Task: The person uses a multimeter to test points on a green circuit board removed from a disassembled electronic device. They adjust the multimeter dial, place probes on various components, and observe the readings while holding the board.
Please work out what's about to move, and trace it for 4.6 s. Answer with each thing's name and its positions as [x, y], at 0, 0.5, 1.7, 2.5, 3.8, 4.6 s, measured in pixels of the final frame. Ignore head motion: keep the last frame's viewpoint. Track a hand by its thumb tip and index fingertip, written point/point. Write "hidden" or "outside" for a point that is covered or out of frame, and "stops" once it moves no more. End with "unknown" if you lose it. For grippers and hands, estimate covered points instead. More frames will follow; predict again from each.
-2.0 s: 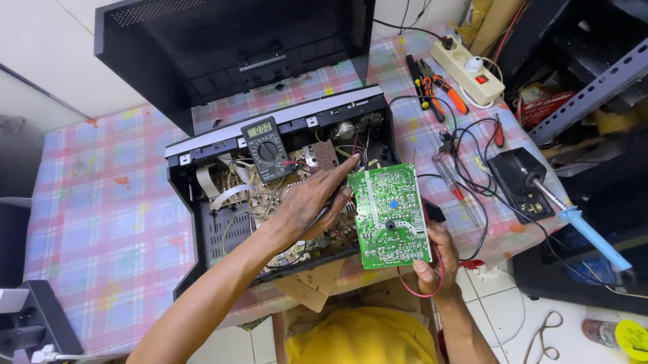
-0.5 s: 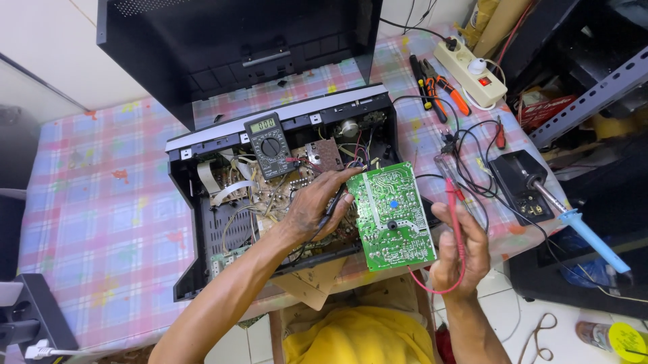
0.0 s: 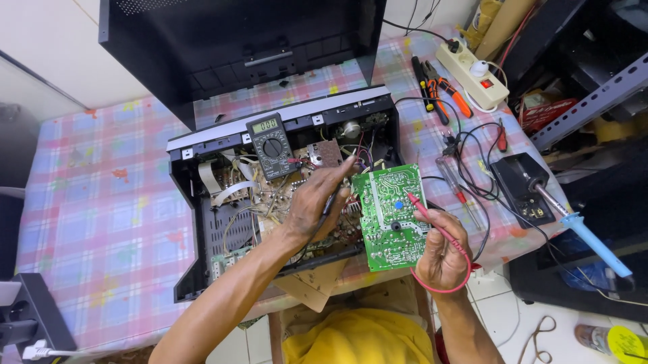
red multimeter probe: [433, 221] [426, 220] [424, 217] [428, 214] [436, 216] [448, 207]
black multimeter probe: [329, 205] [344, 215] [250, 177] [254, 161] [255, 166] [332, 235]
black digital multimeter: [272, 146] [272, 146] [266, 149] [269, 143] [273, 144] [287, 154]
left hand: [345, 191]/[351, 162] [365, 216]/[375, 197] [267, 157]/[264, 144] [272, 153]/[274, 139] [272, 150]/[283, 138] [364, 226]/[365, 204]
right hand: [434, 229]/[428, 212] [427, 229]/[421, 214] [428, 229]/[427, 213] [434, 230]/[434, 215] [439, 230]/[442, 213] [458, 220]/[450, 203]

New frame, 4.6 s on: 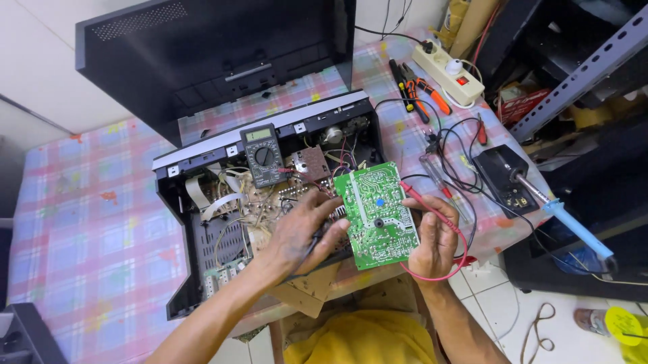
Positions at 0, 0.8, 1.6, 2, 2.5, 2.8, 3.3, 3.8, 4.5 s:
green circuit board: [378, 215] [380, 237] [385, 233] [373, 213] [369, 207] [368, 208] [367, 208] [365, 207] [366, 169]
red multimeter probe: [423, 203] [433, 228] [428, 191] [408, 175] [401, 163] [412, 163] [425, 205] [410, 205] [410, 205]
black multimeter probe: [316, 240] [331, 272] [341, 258] [329, 240] [320, 228] [320, 236] [319, 273] [318, 265] [316, 257]
left hand: [345, 229]/[346, 207] [369, 299]/[355, 222] [346, 257]/[347, 223] [339, 230]/[339, 204] [332, 217]/[330, 192] [329, 224]/[331, 201] [320, 261]/[332, 254] [326, 261]/[331, 242] [312, 191]/[318, 159]
right hand: [436, 215]/[427, 199] [436, 248]/[435, 231] [442, 191]/[422, 210] [423, 170]/[407, 195] [407, 165]/[396, 178] [409, 172]/[399, 170] [428, 220]/[417, 193] [393, 253]/[390, 224] [411, 170]/[396, 149]

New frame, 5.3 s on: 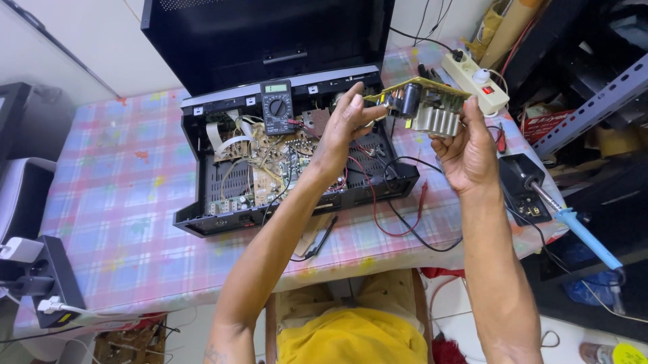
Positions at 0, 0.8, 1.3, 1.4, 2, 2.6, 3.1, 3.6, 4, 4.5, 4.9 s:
green circuit board: [423, 104] [337, 100] [353, 88] [359, 93] [344, 102] [351, 109] [313, 90] [309, 92] [323, 95] [341, 100] [342, 103]
black cable with white connector: hidden hidden hidden hidden hidden hidden [376, 142] [373, 129] [391, 126] [398, 114] [394, 110]
left hand: [357, 101]/[360, 83] [360, 126]/[312, 87] [356, 120]/[317, 67] [358, 124]/[327, 68] [369, 131]/[314, 73] [363, 127]/[319, 86] [316, 92]/[286, 98] [296, 76]/[276, 100] [320, 81]/[282, 99] [349, 111]/[289, 86] [327, 118]/[304, 88]
right hand: [477, 97]/[454, 116] [371, 145]/[366, 98] [388, 110]/[398, 75] [384, 109]/[396, 78] [370, 124]/[387, 99] [403, 132]/[401, 121] [370, 150]/[377, 137] [378, 145]/[397, 117] [388, 130]/[392, 124] [383, 118]/[398, 112] [387, 113]/[393, 111]

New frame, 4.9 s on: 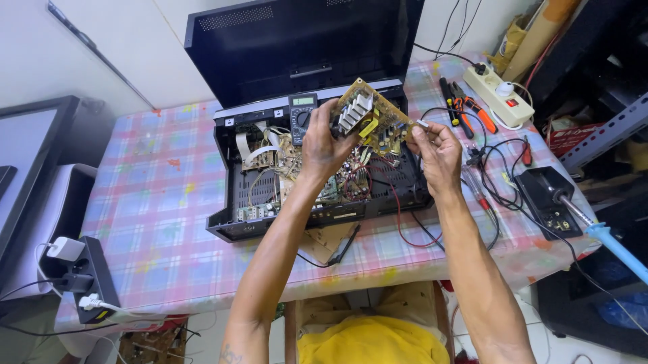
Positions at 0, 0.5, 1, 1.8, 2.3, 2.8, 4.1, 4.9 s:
green circuit board: [373, 117] [368, 127] [357, 124] [346, 131] [352, 132] [350, 134] [363, 128] [367, 128]
black cable with white connector: [422, 124] [421, 128] [436, 129] [391, 156] [383, 152] [374, 166] [393, 146] [386, 151]
left hand: [357, 131]/[337, 103] [353, 139]/[335, 116] [340, 134]/[320, 114] [325, 138]/[311, 133] [334, 142]/[315, 134] [329, 143]/[313, 141] [346, 141]/[326, 131] [357, 138]/[331, 124]
right hand: [415, 127]/[421, 125] [409, 129]/[419, 126] [431, 134]/[434, 129] [393, 161]/[395, 153] [387, 157]/[389, 149] [380, 171]/[378, 168] [397, 151]/[401, 146] [391, 157]/[397, 150]

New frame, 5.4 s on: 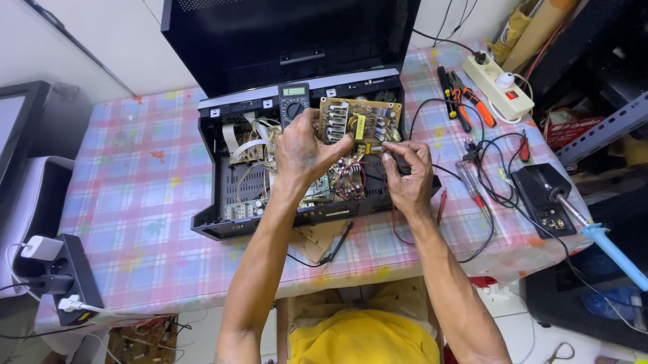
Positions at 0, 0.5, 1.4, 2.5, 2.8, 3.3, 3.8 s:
green circuit board: [360, 124] [360, 126] [366, 124] [376, 128] [367, 124] [364, 128] [359, 133]
black cable with white connector: [378, 149] [382, 152] [380, 155] [388, 157] [386, 155] [383, 155] [376, 157]
left hand: [352, 135]/[321, 118] [356, 135]/[321, 119] [368, 143]/[329, 114] [375, 153]/[339, 106] [369, 138]/[332, 118] [365, 129]/[326, 130] [355, 131]/[320, 134]
right hand: [386, 155]/[386, 145] [387, 152]/[387, 151] [381, 158]/[385, 155] [377, 154]/[399, 140] [382, 158]/[393, 151] [385, 158]/[391, 156] [384, 161]/[377, 156]

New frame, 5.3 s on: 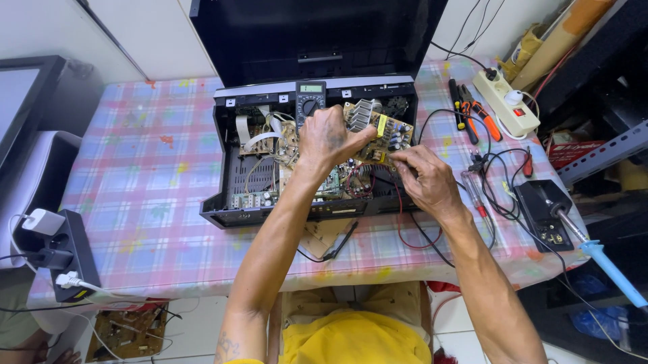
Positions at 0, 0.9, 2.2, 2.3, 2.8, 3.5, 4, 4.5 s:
green circuit board: [378, 131] [384, 125] [402, 132] [401, 142] [416, 202] [403, 211] stops
left hand: [380, 127]/[342, 132] [387, 126]/[348, 125] [394, 159]/[374, 106] [398, 169]/[382, 116] [406, 234]/[420, 236] [396, 249]/[367, 204] [399, 251]/[375, 205] [399, 256]/[372, 205]
right hand: [398, 162]/[391, 159] [398, 163]/[428, 138] [394, 162]/[416, 148] [395, 168]/[415, 144] [464, 182]/[463, 168] [449, 229]/[441, 212] [440, 252]/[429, 214] [439, 250]/[431, 212]

